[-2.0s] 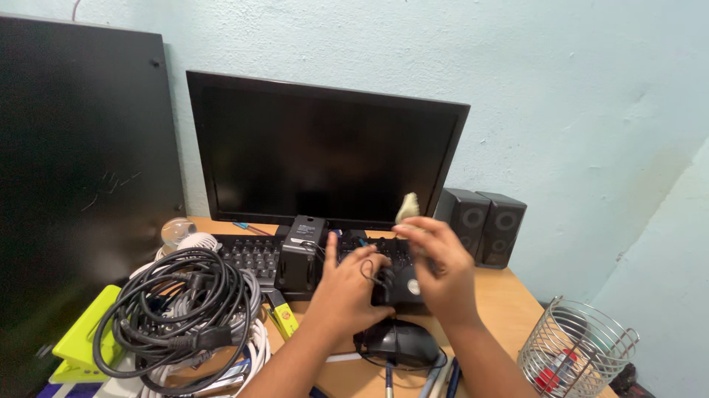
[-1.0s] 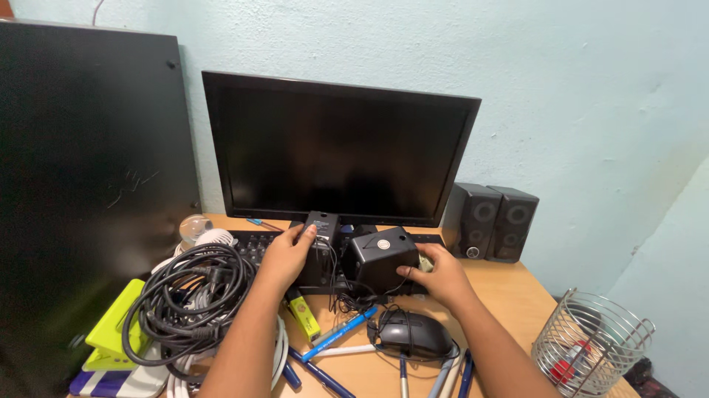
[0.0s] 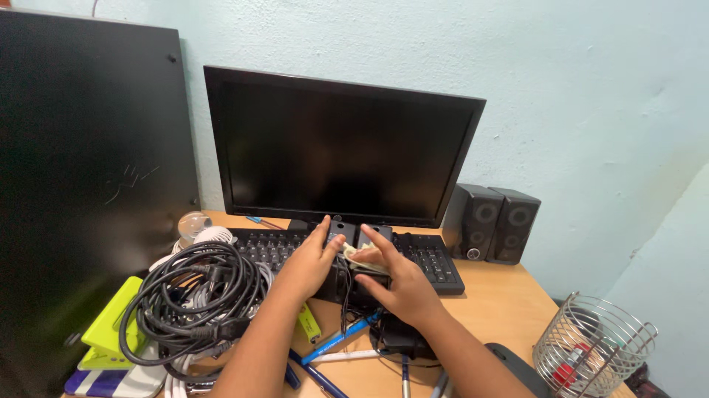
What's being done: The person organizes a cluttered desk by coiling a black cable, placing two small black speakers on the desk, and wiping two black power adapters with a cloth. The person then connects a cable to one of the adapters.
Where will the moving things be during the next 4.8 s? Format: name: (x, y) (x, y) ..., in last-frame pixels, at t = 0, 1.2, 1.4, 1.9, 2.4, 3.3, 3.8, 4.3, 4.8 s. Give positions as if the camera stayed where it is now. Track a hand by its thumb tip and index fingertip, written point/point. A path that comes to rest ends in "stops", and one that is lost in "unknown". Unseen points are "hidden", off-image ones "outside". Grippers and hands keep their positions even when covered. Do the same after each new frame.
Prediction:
small black speaker with volume knob: (338, 254) (334, 259) (334, 258) (340, 260) (341, 266) (387, 256) (328, 272) (300, 269) (314, 226)
small black speaker with round sticker: (373, 256) (376, 263) (372, 262) (375, 267) (373, 273) (423, 252) (366, 287) (355, 276) (356, 233)
small pale yellow cloth: (361, 258) (383, 224) (379, 220) (385, 229) (384, 235) (436, 220) (370, 262) (341, 235) (359, 206)
left hand: (342, 237)/(325, 215) (327, 234)/(324, 238) (327, 231)/(312, 213) (343, 237)/(327, 213) (345, 237)/(341, 224) (385, 276)/(385, 248) (344, 271)/(331, 258) (336, 277)/(323, 234) (344, 256)/(342, 213)
right hand: (357, 282)/(364, 230) (363, 279)/(378, 232) (361, 278)/(376, 231) (363, 279)/(377, 238) (354, 286)/(376, 245) (412, 252)/(427, 226) (353, 304)/(359, 270) (337, 279)/(335, 251) (366, 216)/(361, 209)

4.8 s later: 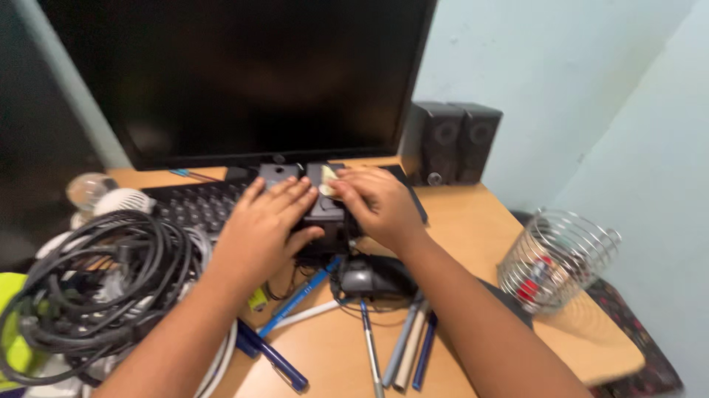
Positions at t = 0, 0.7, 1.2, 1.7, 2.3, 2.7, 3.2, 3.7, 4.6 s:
small black speaker with volume knob: (279, 201) (312, 231) (299, 233) (311, 234) (313, 222) (316, 226) (306, 228) (313, 228) (317, 228)
small black speaker with round sticker: (328, 208) (349, 235) (346, 235) (357, 231) (361, 232) (363, 220) (345, 229) (352, 222) (366, 221)
small pale yellow cloth: (329, 179) (332, 225) (357, 202) (375, 201) (384, 228) (389, 244) (355, 206) (368, 216) hidden
left hand: (318, 233)/(311, 188) (340, 260)/(298, 194) (317, 234)/(287, 203) (289, 222)/(282, 208) (308, 228)/(286, 214) (305, 220)/(292, 209) (314, 236)/(306, 227) (298, 220)/(304, 214) (309, 231)/(318, 223)
right hand: (337, 189)/(331, 183) (343, 247)/(336, 232) (336, 243)/(347, 208) (347, 238)/(369, 204) (388, 223)/(374, 211) (391, 220)/(367, 215) (355, 231)/(355, 214) (344, 247)/(343, 216) (365, 248)/(373, 209)

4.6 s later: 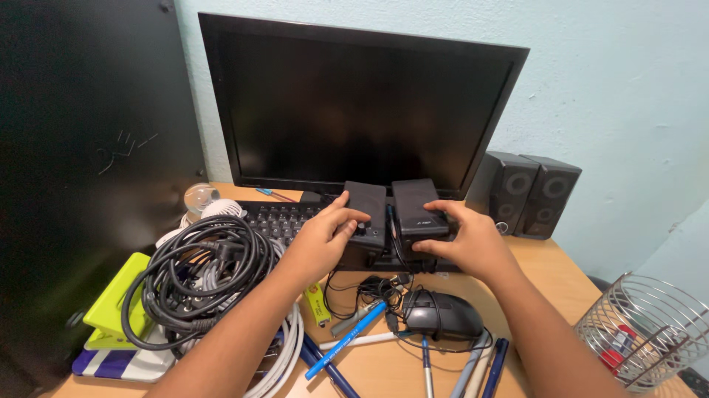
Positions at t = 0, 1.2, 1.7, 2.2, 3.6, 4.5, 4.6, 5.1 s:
left hand: (356, 225)/(366, 217) (365, 238)/(363, 209) (365, 239)/(361, 229) (366, 239)/(363, 225) (357, 230)/(369, 221) (370, 245)/(362, 203) (372, 244)/(363, 209) (383, 261)/(359, 214)
right hand: (416, 250)/(428, 208) (402, 265)/(422, 222) (403, 264)/(423, 223) (403, 265)/(423, 224) (404, 263)/(421, 221) (421, 222)/(422, 193) (418, 223)/(414, 205) (405, 230)/(418, 204)

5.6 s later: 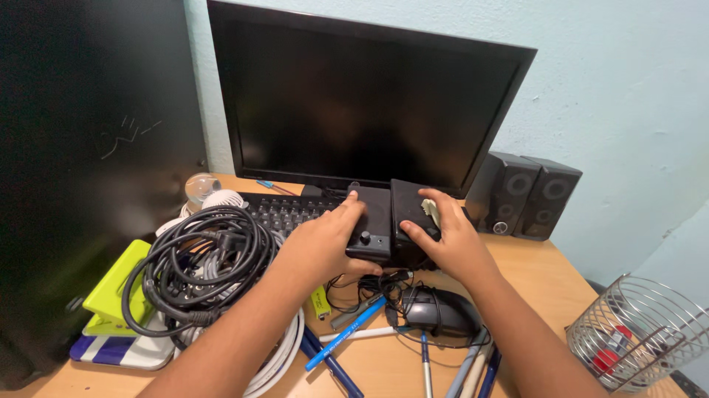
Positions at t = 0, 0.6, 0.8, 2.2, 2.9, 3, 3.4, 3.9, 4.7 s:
small black speaker with volume knob: (370, 224) (371, 224) (370, 222) (369, 216) (362, 206) (362, 206) (363, 206) (374, 204) (365, 189)
small black speaker with round sticker: (413, 221) (413, 221) (412, 220) (414, 219) (410, 226) (410, 226) (410, 222) (418, 214) (391, 228)
small pale yellow cloth: (431, 210) (431, 206) (440, 201) (437, 196) (458, 268) (463, 271) stops
left hand: (380, 277)/(362, 203) (377, 273)/(360, 209) (378, 273)/(362, 209) (383, 261)/(346, 192) (356, 239)/(325, 221) (352, 253)/(328, 240) (355, 252)/(330, 225) (362, 238)/(346, 191) (359, 220)/(351, 179)
right hand: (405, 226)/(422, 196) (398, 233)/(418, 203) (400, 233)/(417, 202) (438, 228)/(411, 204) (442, 275)/(441, 244) (435, 274)/(440, 224) (400, 267)/(415, 194) (401, 252)/(421, 199) (385, 256)/(415, 199)

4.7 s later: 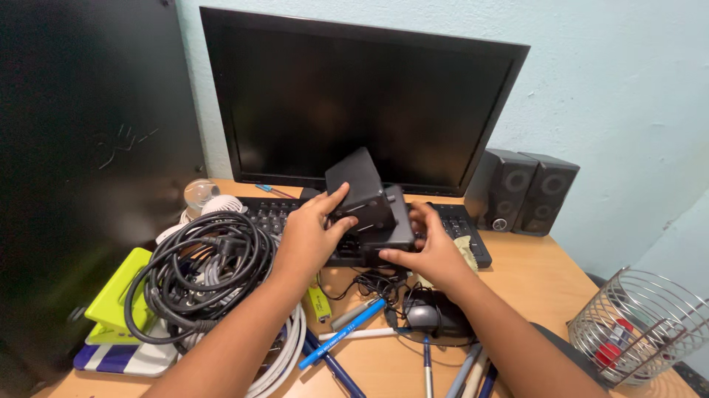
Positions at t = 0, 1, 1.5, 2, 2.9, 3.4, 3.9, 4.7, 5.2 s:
small black speaker with volume knob: (359, 191) (392, 200) (388, 218) stops
small black speaker with round sticker: (388, 229) (379, 253) (350, 220) (348, 212) stops
thin black speaker cable: (374, 284) (374, 284) (374, 284) (354, 272) (426, 252) (398, 228) (393, 233) (392, 237) (383, 238)
left hand: (355, 222)/(345, 181) (372, 255)/(363, 216) (364, 238)/(363, 201) (357, 228)/(341, 231) (421, 281)/(409, 280) (389, 243)/(384, 238) (386, 238)/(386, 226) (385, 238)/(384, 235) (377, 239)/(374, 235)
right hand: (382, 256)/(410, 199) (389, 257)/(408, 189) (387, 251)/(410, 216) (406, 234)/(419, 214) (414, 209)/(404, 209) (416, 223)/(421, 217) (410, 234)/(409, 222) (405, 232)/(411, 224) (401, 233)/(398, 223)

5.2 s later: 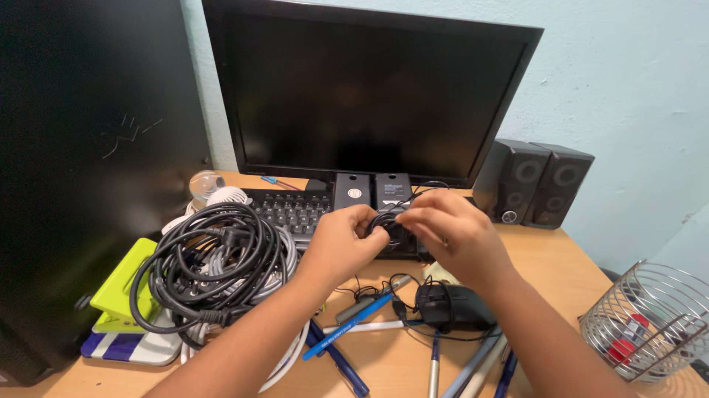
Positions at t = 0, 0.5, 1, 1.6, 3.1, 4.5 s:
thin black speaker cable: (391, 227) (399, 234) (401, 223) (400, 222) (401, 238) (401, 230)
left hand: (384, 232)/(381, 228) (387, 231)/(395, 238) (392, 223)/(386, 230) (388, 224)/(388, 223) (396, 226)/(398, 220) (399, 236)/(400, 221)
right hand: (409, 226)/(406, 216) (422, 221)/(416, 214) (426, 211)/(429, 207) (435, 198)/(435, 198) (427, 212)/(428, 207) (433, 211)/(432, 205)

